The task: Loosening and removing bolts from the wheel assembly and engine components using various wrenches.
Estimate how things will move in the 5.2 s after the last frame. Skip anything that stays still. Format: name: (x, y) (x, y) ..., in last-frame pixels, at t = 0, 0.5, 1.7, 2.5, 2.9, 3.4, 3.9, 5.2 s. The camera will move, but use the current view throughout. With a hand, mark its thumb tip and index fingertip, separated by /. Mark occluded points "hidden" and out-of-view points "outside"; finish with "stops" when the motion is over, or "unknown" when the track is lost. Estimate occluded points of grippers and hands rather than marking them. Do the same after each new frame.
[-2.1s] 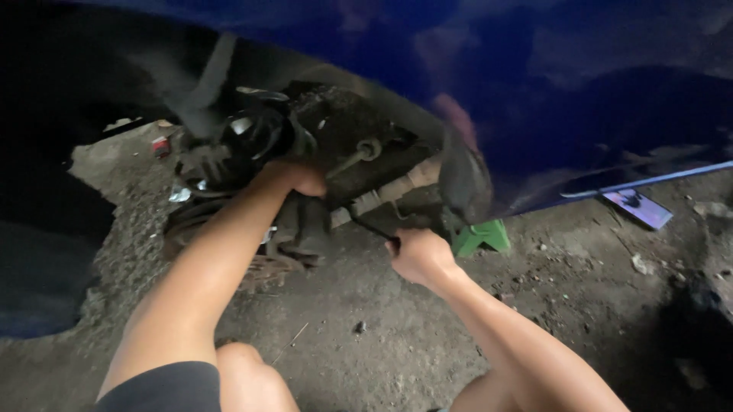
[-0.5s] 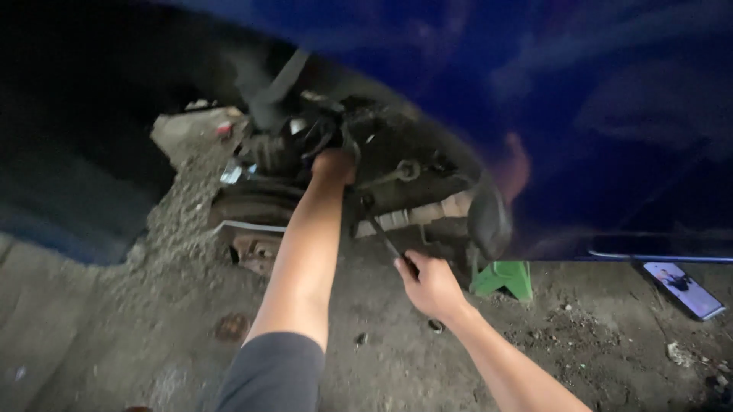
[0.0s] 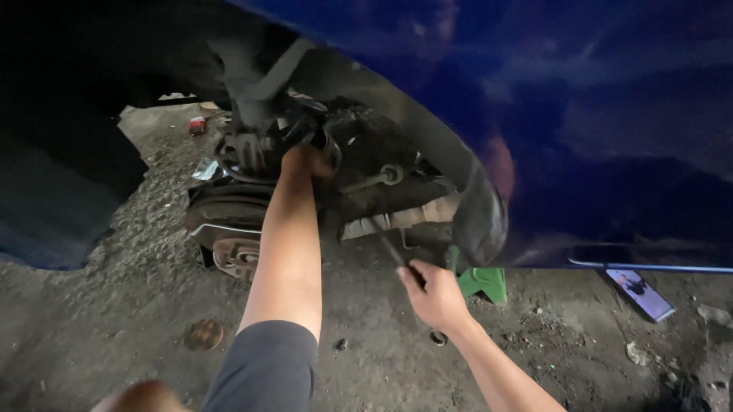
large offset ring wrench: (400, 262) (406, 267) (328, 266) (255, 289) (281, 295) (281, 292) (299, 296) (301, 262)
left hand: (331, 176)/(314, 163) (342, 172)/(333, 165) (177, 231)/(173, 228) (225, 271)/(253, 282) (245, 259)/(261, 271) (230, 261)/(223, 270) (242, 260)/(247, 270) (236, 254)/(239, 267)
right hand: (402, 274)/(409, 271) (389, 275)/(422, 294) (325, 280)/(354, 296) (262, 301)/(279, 320) (298, 327)/(306, 342) (312, 314)/(321, 303) (326, 320)/(339, 301) (337, 269)/(358, 266)

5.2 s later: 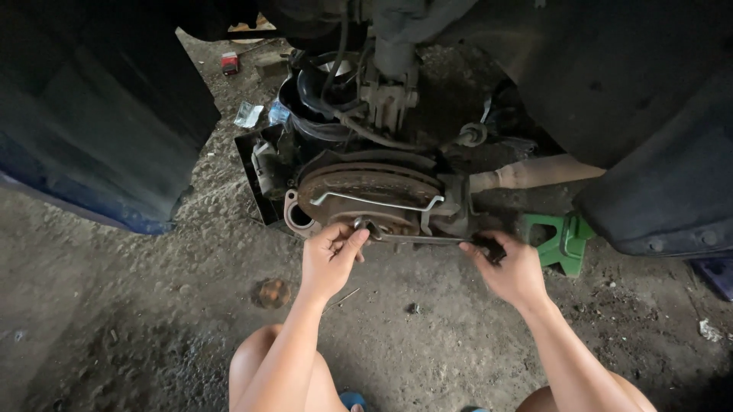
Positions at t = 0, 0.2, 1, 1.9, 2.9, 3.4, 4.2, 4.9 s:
large offset ring wrench: (426, 240) (427, 240) (415, 254) (379, 296) (367, 255) (359, 270) (356, 251) (356, 251)
slim silver offset ring wrench: (377, 203) (377, 203) (377, 203) (377, 203) (377, 203) (378, 202) (375, 320) (402, 304)
left hand: (364, 230)/(364, 244) (365, 231)/(363, 245) (362, 232)/(357, 228) (379, 274)/(372, 267) (372, 248)/(359, 251) (367, 242)/(350, 254) (360, 261)/(360, 264) (412, 273)/(412, 270)
right hand: (460, 248)/(476, 244) (460, 250)/(473, 245) (439, 285)/(449, 278) (383, 308)/(390, 307) (404, 258)/(411, 260) (440, 204)/(443, 191) (411, 326)/(404, 320) (400, 327)/(402, 338)

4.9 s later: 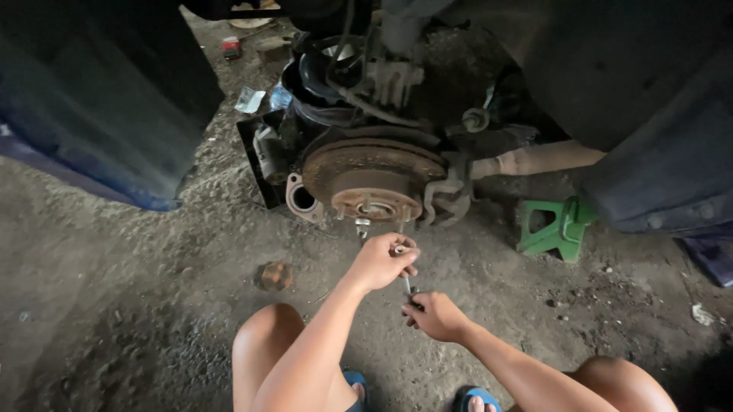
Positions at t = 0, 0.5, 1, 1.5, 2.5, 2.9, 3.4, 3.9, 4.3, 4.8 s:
slim silver offset ring wrench: (407, 284) (409, 279) (407, 269) (409, 261) (424, 244) (415, 262) (462, 242) (459, 244) (451, 242) (449, 250)
left hand: (416, 253)/(416, 251) (412, 241)/(409, 246) (412, 242)/(408, 245) (414, 236)/(406, 240) (402, 231)/(397, 230) (405, 236)/(398, 235) (406, 268)/(412, 252) (424, 245)/(423, 243) (407, 229)/(407, 232) (403, 257)/(403, 251)
right hand: (403, 308)/(405, 319) (406, 298)/(410, 308) (407, 281)/(409, 285) (406, 268)/(408, 278) (422, 244)/(419, 241) (416, 266)/(410, 264) (490, 233)/(483, 235) (484, 231)/(476, 239) (475, 238)/(470, 249) (467, 244)/(454, 247)

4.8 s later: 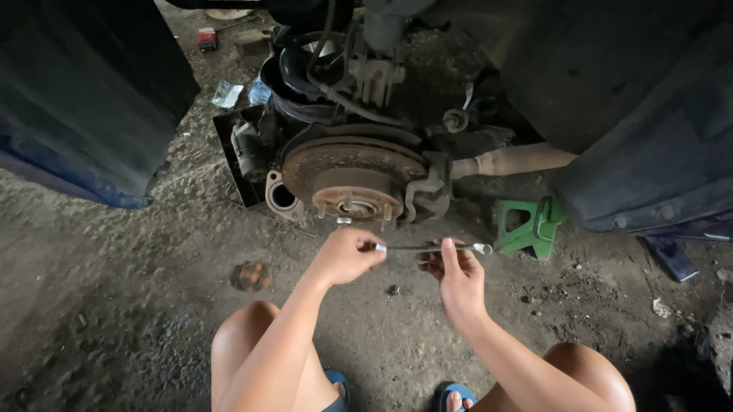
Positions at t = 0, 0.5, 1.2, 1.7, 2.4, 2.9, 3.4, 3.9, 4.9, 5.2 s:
slim silver offset ring wrench: (431, 247) (421, 247) (389, 257) (388, 260) (388, 254) (406, 273) (399, 281) (389, 283) (383, 250) (383, 241)
left hand: (385, 254)/(385, 248) (377, 258)/(371, 252) (387, 243)/(383, 239) (390, 238)/(386, 235) (388, 233)/(381, 228) (401, 300)/(389, 299) (386, 305)/(384, 302) (396, 252)/(394, 251) (381, 236)/(379, 231) (378, 234)/(377, 231)
right hand: (448, 241)/(435, 245) (448, 244)/(437, 248) (393, 257)/(398, 249) (381, 258)/(383, 250) (383, 263)/(389, 271) (403, 274)/(398, 271) (401, 269)/(407, 262) (383, 269)/(390, 263) (375, 251)/(380, 248) (380, 246)/(382, 238)

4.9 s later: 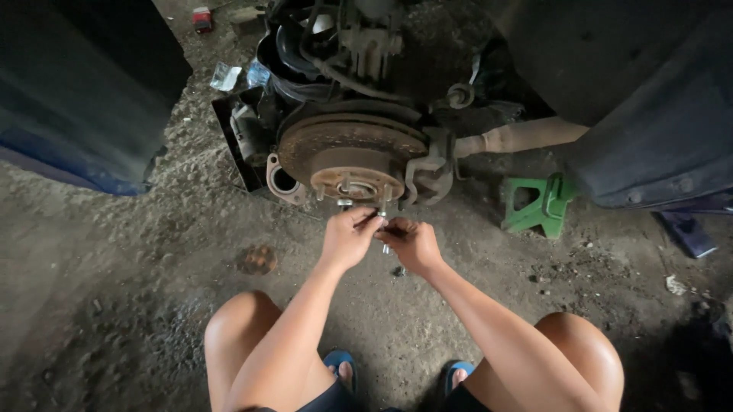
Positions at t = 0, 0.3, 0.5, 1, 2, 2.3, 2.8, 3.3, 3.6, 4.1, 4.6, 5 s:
slim silver offset ring wrench: (385, 233) (384, 225) (386, 225) (391, 231) (401, 250) (401, 248) (399, 253) (387, 255) (397, 271) (399, 270) (392, 260) (414, 231)
left hand: (382, 220)/(380, 214) (379, 218)/(378, 215) (377, 215)/(377, 215) (377, 215)/(377, 213) (376, 220)/(378, 216) (372, 227)/(381, 219) (382, 219)/(388, 214) (378, 203)/(375, 247) (384, 220)/(367, 257) (399, 259)/(404, 260) (390, 239)/(394, 246) (383, 215)/(389, 210)
right hand: (376, 235)/(383, 232) (382, 230)/(384, 221) (384, 230)/(384, 224) (379, 239)/(384, 227) (388, 258)/(420, 275) (386, 255)/(413, 276) (386, 258)/(411, 276) (381, 268)/(402, 275) (388, 276)/(409, 280) (390, 270)/(414, 281) (377, 269)/(389, 304) (425, 249)/(436, 253)

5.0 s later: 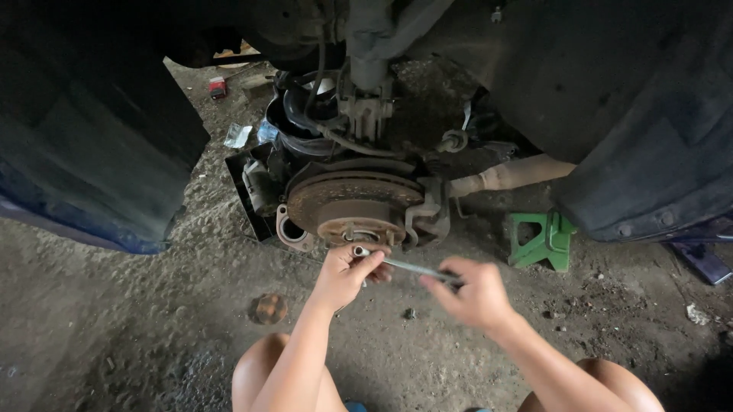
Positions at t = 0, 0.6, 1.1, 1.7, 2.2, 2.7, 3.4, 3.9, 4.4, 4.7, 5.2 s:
slim silver offset ring wrench: (415, 269) (426, 272) (423, 275) (427, 281) (419, 299) (417, 298) (445, 282) (414, 300) (406, 300) (400, 309) (434, 301)
left hand: (383, 255)/(389, 250) (412, 279)/(411, 274) (408, 273)/(394, 292) (417, 277)/(381, 296) (423, 282)/(389, 307) (398, 268)/(390, 304) (323, 233)/(387, 238) (330, 232)/(390, 242) (323, 230)/(385, 240) (322, 230)/(377, 242) (327, 230)/(374, 244)
right hand: (427, 286)/(438, 289) (437, 277)/(444, 274) (445, 270)/(456, 289) (437, 287)/(444, 296) (423, 307)/(432, 309) (426, 316)/(438, 313) (451, 295)/(456, 318) (422, 306)/(425, 319) (414, 309)/(424, 315) (410, 317)/(423, 321) (441, 309)/(436, 325)

